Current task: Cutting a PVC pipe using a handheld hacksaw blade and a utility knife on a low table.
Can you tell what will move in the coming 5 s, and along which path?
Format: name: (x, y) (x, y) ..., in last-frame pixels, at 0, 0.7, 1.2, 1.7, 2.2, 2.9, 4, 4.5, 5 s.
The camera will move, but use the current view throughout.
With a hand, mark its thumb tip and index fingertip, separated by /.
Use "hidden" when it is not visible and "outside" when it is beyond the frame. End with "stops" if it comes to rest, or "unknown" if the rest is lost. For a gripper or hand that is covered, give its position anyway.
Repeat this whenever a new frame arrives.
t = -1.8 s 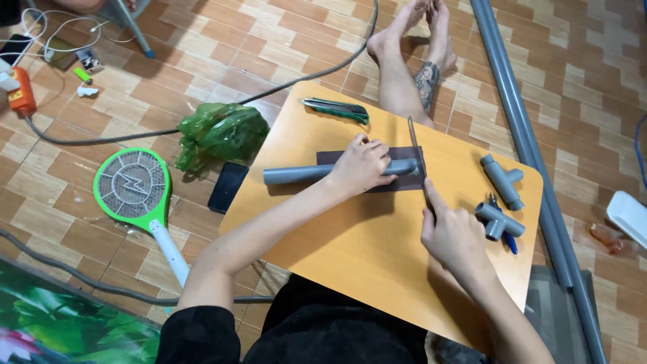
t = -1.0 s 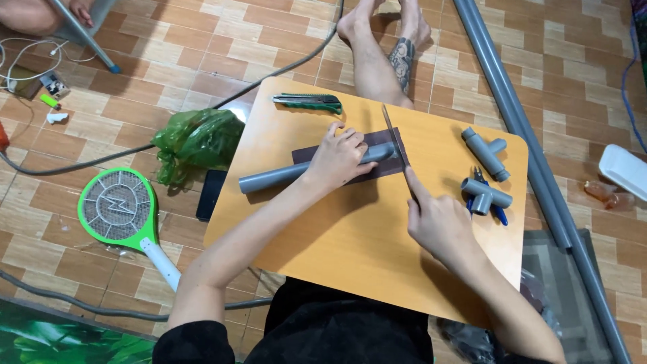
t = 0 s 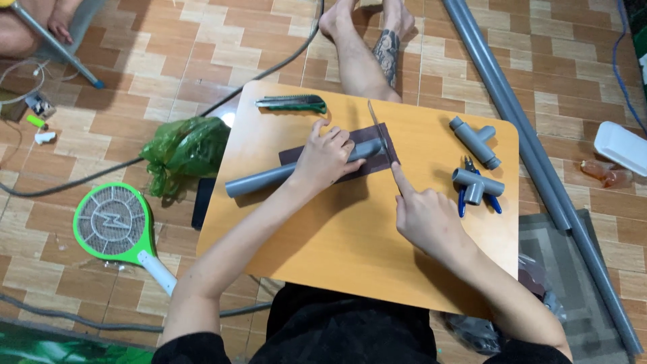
hacksaw blade with black handle: (389, 154) (385, 155) (386, 158) (379, 146) (374, 132) (382, 143) (378, 150) (377, 153) (369, 164)
left hand: (362, 160)/(347, 146) (358, 159)/(344, 144) (358, 160)/(344, 143) (358, 159)/(344, 145) (359, 161)/(347, 146) (357, 149)/(355, 130) (350, 143)/(346, 128) (366, 152)/(371, 144) (365, 161)/(370, 156)
right hand: (397, 192)/(389, 161) (396, 197)/(390, 165) (396, 200)/(389, 169) (389, 188)/(383, 157) (387, 174)/(382, 143) (393, 174)/(390, 139) (391, 175)/(385, 143) (392, 178)/(385, 146) (392, 182)/(381, 155)

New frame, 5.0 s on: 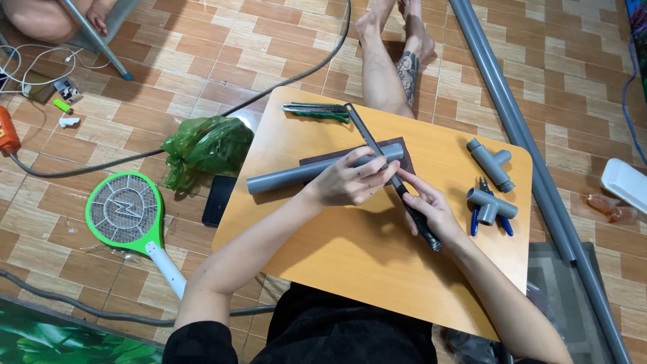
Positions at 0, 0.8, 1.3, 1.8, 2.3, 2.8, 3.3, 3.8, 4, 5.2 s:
left hand: (391, 171)/(396, 166) (373, 145)/(380, 137) (364, 132)/(367, 130) (353, 122)/(353, 122) (330, 119)/(325, 123) (325, 122)/(324, 124) (324, 126)/(324, 127) (329, 126)/(324, 126) (327, 125)/(326, 128) (334, 120)/(325, 121)
right hand: (410, 196)/(401, 168) (411, 198)/(398, 171) (410, 200)/(397, 172) (411, 199)/(398, 171) (411, 196)/(400, 168) (411, 195)/(401, 167) (411, 196)/(401, 169) (406, 199)/(396, 170) (404, 201)/(395, 172) (400, 206)/(396, 167)

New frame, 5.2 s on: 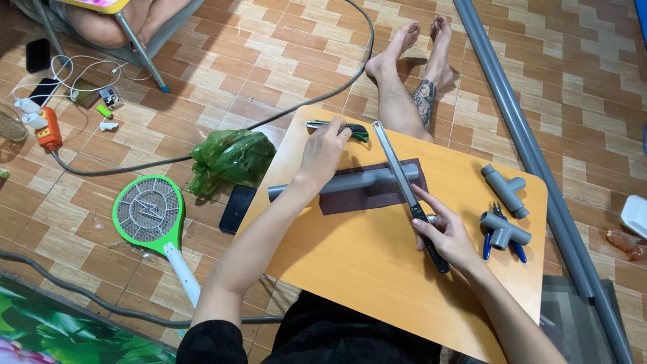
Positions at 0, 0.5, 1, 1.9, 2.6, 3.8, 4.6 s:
hacksaw blade with black handle: (410, 196) (411, 195) (410, 192) (410, 193) (401, 160) (385, 174) (394, 187)
left hand: (355, 138)/(347, 137) (357, 139)/(345, 139) (353, 137)/(347, 138) (356, 140)/(345, 143) (368, 150)/(376, 142) (375, 152)/(373, 154) (364, 139)/(360, 143)
right hand: (416, 222)/(414, 185) (417, 222)/(415, 183) (416, 222)/(415, 184) (416, 220)/(410, 200) (413, 191)/(408, 162) (406, 200)/(396, 182) (422, 216)/(412, 200)

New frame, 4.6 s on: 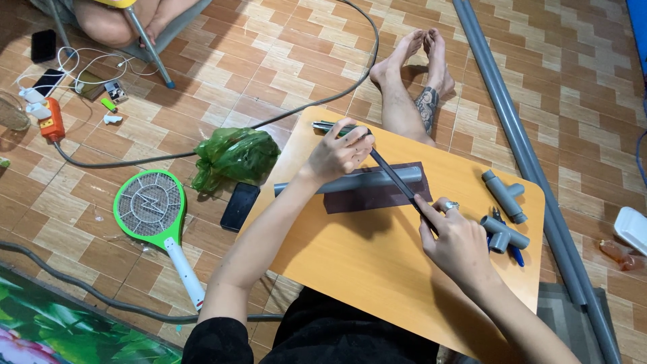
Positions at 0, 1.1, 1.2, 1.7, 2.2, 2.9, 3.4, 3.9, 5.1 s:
hacksaw blade with black handle: (401, 187) (424, 186) (423, 184) (428, 184) (440, 188) (430, 187) (424, 193) (423, 195) (449, 185)
left hand: (374, 139)/(370, 143) (357, 140)/(349, 140) (357, 140)/(348, 138) (358, 138)/(349, 139) (369, 136)/(359, 139) (367, 141)/(357, 144) (363, 144)/(354, 147) (370, 153)/(364, 149) (367, 162)/(370, 158)
right hand: (428, 217)/(418, 201) (442, 224)/(436, 206) (442, 222)/(437, 203) (443, 223)/(442, 205) (446, 224)/(445, 210) (441, 229)/(440, 212) (433, 233)/(432, 218) (429, 235)/(430, 218) (450, 230)/(463, 193)

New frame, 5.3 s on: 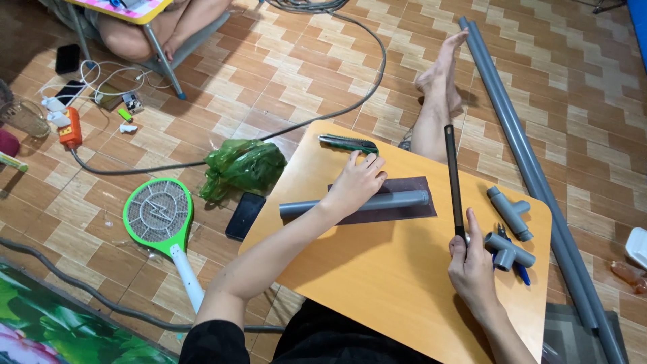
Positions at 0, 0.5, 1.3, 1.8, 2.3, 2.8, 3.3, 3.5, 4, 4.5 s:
hacksaw blade with black handle: (456, 200) (448, 201) (447, 213) (436, 208) (435, 209) (437, 214) (441, 217) (439, 216) stops
left hand: (374, 178)/(376, 174) (371, 178)/(372, 176) (367, 176)/(368, 176) (401, 204)/(400, 191) (403, 206)/(402, 190) (403, 210)/(401, 189) (406, 210)/(401, 194) (403, 208)/(398, 192) (398, 206)/(396, 185) (400, 204)/(398, 183)
right hand: (457, 242)/(472, 211) (450, 242)/(464, 210) (448, 250)/(456, 212) (447, 253)/(443, 218) (446, 249)/(439, 215) (445, 253)/(443, 220) (449, 255)/(450, 225) (447, 254)/(448, 222) (441, 250)/(438, 219) (442, 248)/(438, 216)

